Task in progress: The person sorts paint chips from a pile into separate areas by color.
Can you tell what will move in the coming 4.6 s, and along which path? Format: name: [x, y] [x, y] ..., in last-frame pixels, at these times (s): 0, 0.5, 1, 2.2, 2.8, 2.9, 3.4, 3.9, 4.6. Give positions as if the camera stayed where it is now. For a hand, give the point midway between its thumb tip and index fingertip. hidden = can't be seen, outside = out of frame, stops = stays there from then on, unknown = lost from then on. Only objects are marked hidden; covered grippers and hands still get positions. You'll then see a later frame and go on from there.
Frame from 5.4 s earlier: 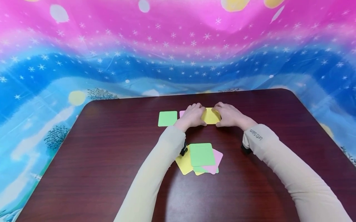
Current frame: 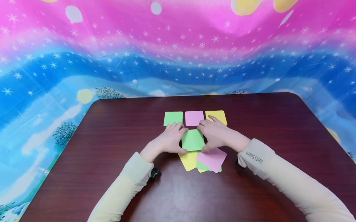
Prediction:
green paint chip: [193, 140] [187, 133] [183, 129] [173, 119] stops
left hand: [188, 141] [184, 135] [180, 129] [171, 120] [171, 121] [171, 120] [171, 120] [173, 121] [183, 131]
right hand: [202, 141] [196, 134] [191, 129] [180, 120] [180, 121] [180, 121] [180, 120] [183, 121] [192, 126]

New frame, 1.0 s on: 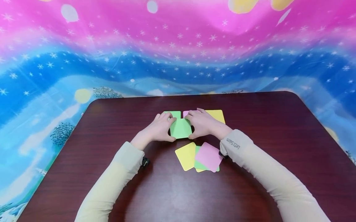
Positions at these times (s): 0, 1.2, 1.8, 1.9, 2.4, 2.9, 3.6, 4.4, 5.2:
green paint chip: [181, 128] [171, 118] stops
left hand: [178, 129] [169, 120] [169, 120] [169, 120] [169, 120] [171, 121] [181, 131] [195, 140] [206, 152]
right hand: [189, 129] [178, 120] [178, 120] [178, 121] [178, 120] [181, 121] [190, 126] [203, 138] [216, 154]

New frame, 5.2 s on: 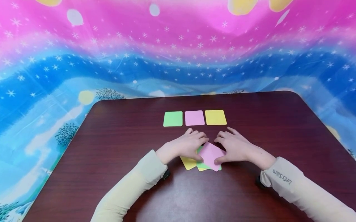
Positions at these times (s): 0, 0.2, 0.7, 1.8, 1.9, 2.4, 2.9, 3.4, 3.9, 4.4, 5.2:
pink paint chip: [211, 156] [211, 156] [212, 156] [211, 154] [210, 153] [208, 147] [202, 137] [198, 128] [195, 123] [195, 119] [194, 118]
left hand: [208, 151] [209, 153] [209, 154] [208, 154] [208, 153] [204, 147] [200, 137] [196, 130] [194, 125] [193, 121] [193, 120]
right hand: [217, 153] [216, 156] [216, 158] [216, 155] [216, 154] [213, 148] [209, 138] [204, 129] [202, 123] [200, 119] [200, 118]

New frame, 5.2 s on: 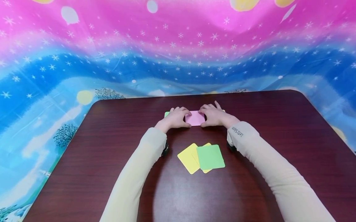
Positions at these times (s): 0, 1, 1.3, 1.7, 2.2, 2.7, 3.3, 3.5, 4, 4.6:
pink paint chip: [195, 118] [189, 124] stops
green paint chip: [210, 157] [210, 157] [210, 157] [210, 157] [210, 157] [211, 157] [211, 157] [210, 157] [207, 152] [194, 141]
left hand: [193, 120] [195, 130] [198, 136] [203, 146] [205, 156] [205, 160] [205, 161] [205, 162] [202, 156] [191, 142]
right hand: [201, 119] [207, 127] [210, 133] [214, 141] [217, 153] [218, 156] [218, 157] [217, 157] [213, 153] [200, 141]

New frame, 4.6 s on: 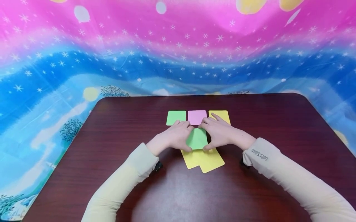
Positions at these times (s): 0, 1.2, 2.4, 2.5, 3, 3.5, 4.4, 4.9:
green paint chip: [196, 139] [180, 122] [179, 118] stops
left hand: [194, 140] [177, 123] [178, 120] [177, 120] [178, 122] [188, 130] [199, 147] [202, 155]
right hand: [203, 139] [187, 122] [183, 119] [184, 119] [187, 123] [197, 131] [211, 151] [215, 158]

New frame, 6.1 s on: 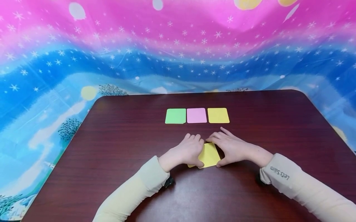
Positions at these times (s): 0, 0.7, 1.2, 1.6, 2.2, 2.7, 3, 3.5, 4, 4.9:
yellow paint chip: [209, 155] [210, 153] [214, 141] [217, 131] [219, 119] [220, 114] stops
left hand: [204, 157] [205, 156] [209, 143] [213, 132] [215, 121] [217, 116] [218, 117] [215, 117] [207, 122] [195, 140]
right hand: [214, 154] [216, 152] [220, 140] [223, 131] [224, 120] [225, 116] [225, 116] [225, 117] [223, 122] [210, 140]

